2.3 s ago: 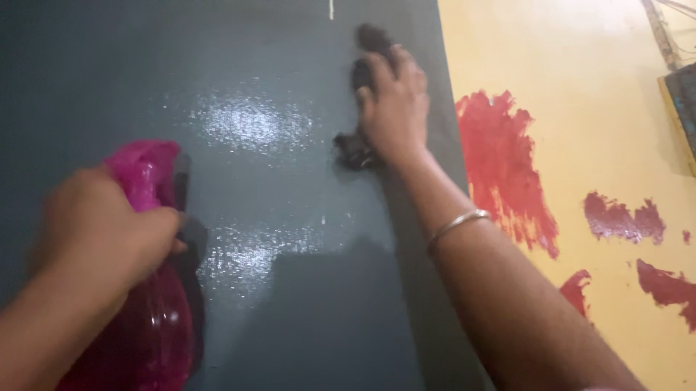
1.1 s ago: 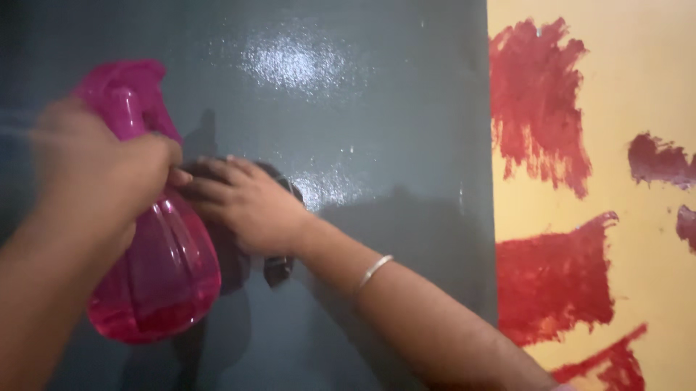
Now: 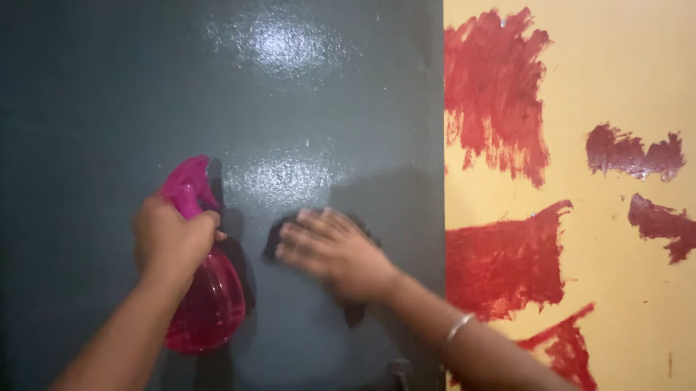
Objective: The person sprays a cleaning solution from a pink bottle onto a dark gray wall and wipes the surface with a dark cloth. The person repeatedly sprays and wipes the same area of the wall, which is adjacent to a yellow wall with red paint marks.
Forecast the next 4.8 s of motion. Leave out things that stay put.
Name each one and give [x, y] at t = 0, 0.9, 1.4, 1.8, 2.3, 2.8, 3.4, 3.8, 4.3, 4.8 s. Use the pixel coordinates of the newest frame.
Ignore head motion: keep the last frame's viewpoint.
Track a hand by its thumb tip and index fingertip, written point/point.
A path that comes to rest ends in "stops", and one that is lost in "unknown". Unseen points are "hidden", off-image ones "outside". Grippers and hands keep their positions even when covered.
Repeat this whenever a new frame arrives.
pink spray bottle: [200, 258] [207, 270] [210, 270] [209, 269] [215, 264] [219, 268] [218, 275] [206, 292] [155, 287] [141, 291]
dark cloth: [324, 255] [377, 165] [394, 290] [386, 173] [321, 339] [325, 195] [290, 332] [294, 196] [239, 234] [278, 169]
left hand: [210, 218]/[206, 218] [214, 235]/[213, 234] [218, 237]/[212, 229] [216, 235]/[210, 229] [222, 233]/[205, 222] [224, 232]/[210, 204] [222, 232]/[207, 196] [216, 250]/[199, 228] [167, 240]/[148, 222] [156, 245]/[138, 218]
right hand: [323, 266]/[282, 249] [371, 177]/[350, 145] [399, 299]/[365, 292] [375, 181]/[365, 145] [319, 363]/[281, 359] [319, 197]/[311, 163] [286, 355]/[265, 328] [289, 199]/[280, 161] [228, 249]/[205, 221] [269, 175]/[255, 139]

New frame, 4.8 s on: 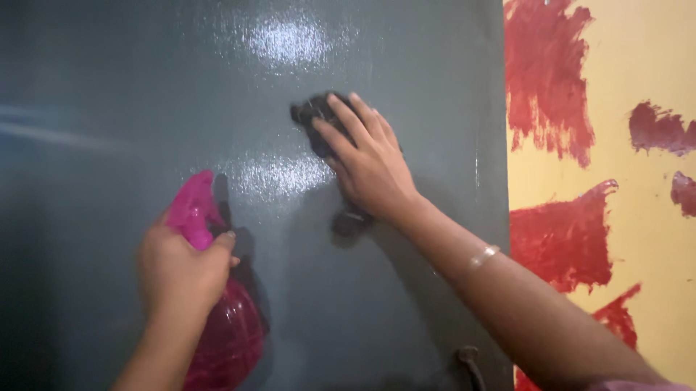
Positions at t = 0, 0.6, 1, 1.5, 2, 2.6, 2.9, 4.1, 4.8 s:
pink spray bottle: [214, 285] [178, 300] [208, 323] [215, 322] [248, 305] [270, 273] [266, 239] [268, 212] [271, 214]
dark cloth: [343, 154] [260, 339] [345, 352] [322, 271] [362, 321] [351, 187] [384, 246] [328, 161] [289, 90]
left hand: [227, 236]/[205, 209] [199, 242]/[182, 244] [227, 275]/[214, 294] [232, 276]/[211, 255] [262, 257]/[242, 242] [280, 231]/[253, 200] [278, 197]/[256, 167] [272, 166]/[250, 117] [277, 167]/[247, 135]
right hand: [332, 162]/[320, 123] [237, 371]/[209, 364] [345, 378]/[310, 383] [322, 296]/[292, 269] [371, 337]/[332, 335] [342, 201]/[324, 168] [393, 257]/[356, 239] [323, 175]/[294, 142] [274, 92]/[249, 51]

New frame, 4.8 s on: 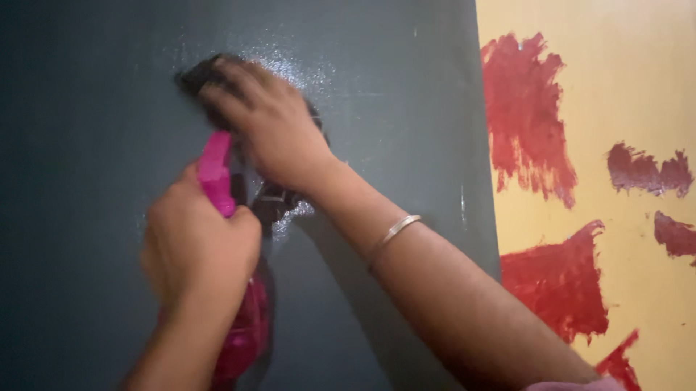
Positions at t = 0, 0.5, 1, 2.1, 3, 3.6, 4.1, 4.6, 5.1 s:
pink spray bottle: [231, 266] [230, 260] [212, 258] [170, 228] [161, 231] [148, 238] [165, 234] [203, 221] [205, 222]
dark cloth: [259, 125] [373, 69] [262, 113] [226, 44] [264, 49] [215, 155] [287, 299] [363, 195] [356, 202]
left hand: [239, 210]/[206, 174] [235, 207]/[199, 171] [215, 202]/[185, 173] [187, 175]/[146, 158] [172, 174]/[140, 147] [159, 176]/[114, 135] [185, 173]/[153, 164] [214, 178]/[192, 144] [219, 180]/[200, 164]
right hand: [242, 127]/[212, 82] [369, 58]/[381, 9] [254, 122]/[225, 79] [204, 43]/outside [250, 41]/outside [189, 168]/[142, 131] [272, 338]/[238, 326] [369, 199]/[324, 182] [361, 220]/[329, 189]

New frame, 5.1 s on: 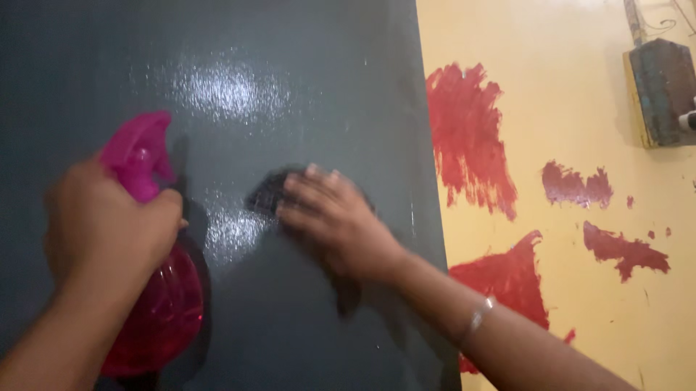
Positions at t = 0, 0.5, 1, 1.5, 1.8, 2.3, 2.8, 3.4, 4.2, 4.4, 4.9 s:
pink spray bottle: [150, 248] [159, 244] [160, 251] [168, 262] [165, 262] [161, 267] [113, 291] [104, 335] [127, 332] [131, 326] [120, 321]
dark cloth: [310, 223] [346, 207] [347, 250] [373, 204] [370, 100] [271, 49] [196, 206] [283, 358] [257, 323] [262, 205] [239, 277]
left hand: [167, 205]/[146, 188] [176, 201]/[160, 187] [173, 201]/[153, 172] [177, 223]/[158, 217] [181, 221]/[149, 206] [182, 217]/[147, 208] [130, 227]/[100, 183] [121, 279]/[109, 238] [148, 278]/[132, 238] [143, 273]/[136, 239] [133, 271]/[122, 247]
right hand: [316, 240]/[283, 210] [356, 213]/[319, 195] [346, 251]/[341, 215] [372, 197]/[369, 163] [368, 90]/[383, 52] [255, 40]/outside [167, 220]/[133, 192] [296, 386]/[248, 389] [260, 342]/[208, 333] [277, 267]/[234, 183] [220, 289]/[203, 259]

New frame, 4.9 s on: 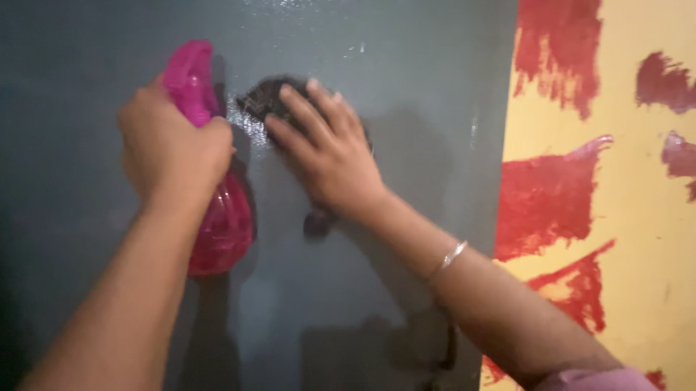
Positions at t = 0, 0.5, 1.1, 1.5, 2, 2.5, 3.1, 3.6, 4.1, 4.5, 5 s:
pink spray bottle: [209, 165] [216, 169] [201, 172] [195, 173] [194, 172] [186, 177] [213, 182] [214, 164] [214, 227] [230, 233] [212, 208]
dark cloth: [304, 141] [349, 38] [323, 185] [350, 41] [322, 214] [351, 66] [335, 150] [332, 201] [328, 204] [329, 208] [381, 99]
left hand: [215, 122]/[203, 100] [223, 127]/[209, 92] [216, 127]/[200, 110] [212, 135]/[207, 134] [208, 134]/[196, 128] [194, 135]/[184, 127] [217, 137]/[191, 78] [246, 133]/[200, 64] [227, 190]/[196, 135] [245, 200]/[224, 126] [218, 172]/[201, 107]
right hand: [287, 151]/[273, 119] [339, 42]/outside [320, 195]/[293, 171] [331, 43]/outside [312, 239]/[290, 210] [332, 67]/[328, 22] [329, 159]/[306, 127] [320, 214]/[298, 182] [313, 222]/[298, 194] [315, 224]/[300, 198] [363, 108]/[362, 63]

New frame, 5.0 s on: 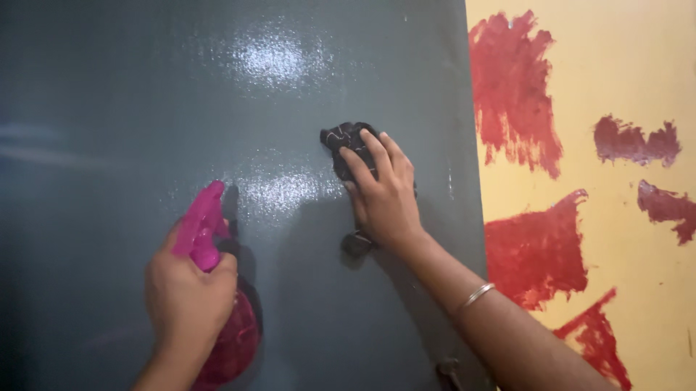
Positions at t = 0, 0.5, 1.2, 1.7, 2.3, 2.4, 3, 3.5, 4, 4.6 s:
pink spray bottle: [217, 288] [221, 285] [222, 282] [224, 285] [224, 285] [226, 286] [202, 287] [224, 266] [213, 254] [223, 242]
dark cloth: [363, 179] [323, 230] [297, 222] [276, 180] [266, 140] [249, 165] [279, 280] [322, 252] [333, 96] [308, 189]
left hand: [223, 255]/[210, 202] [230, 251]/[213, 212] [229, 246]/[202, 215] [231, 250]/[202, 217] [230, 260]/[204, 216] [233, 260]/[204, 214] [210, 258]/[181, 221] [235, 239]/[213, 218] [222, 235]/[203, 212] [235, 215]/[208, 187]
right hand: [349, 188]/[344, 153] [311, 245]/[290, 219] [300, 236]/[265, 218] [261, 188]/[240, 160] [246, 147]/[225, 115] [242, 177]/[207, 152] [268, 301]/[247, 292] [315, 275]/[292, 262] [315, 102]/[308, 73] [306, 198]/[280, 187]

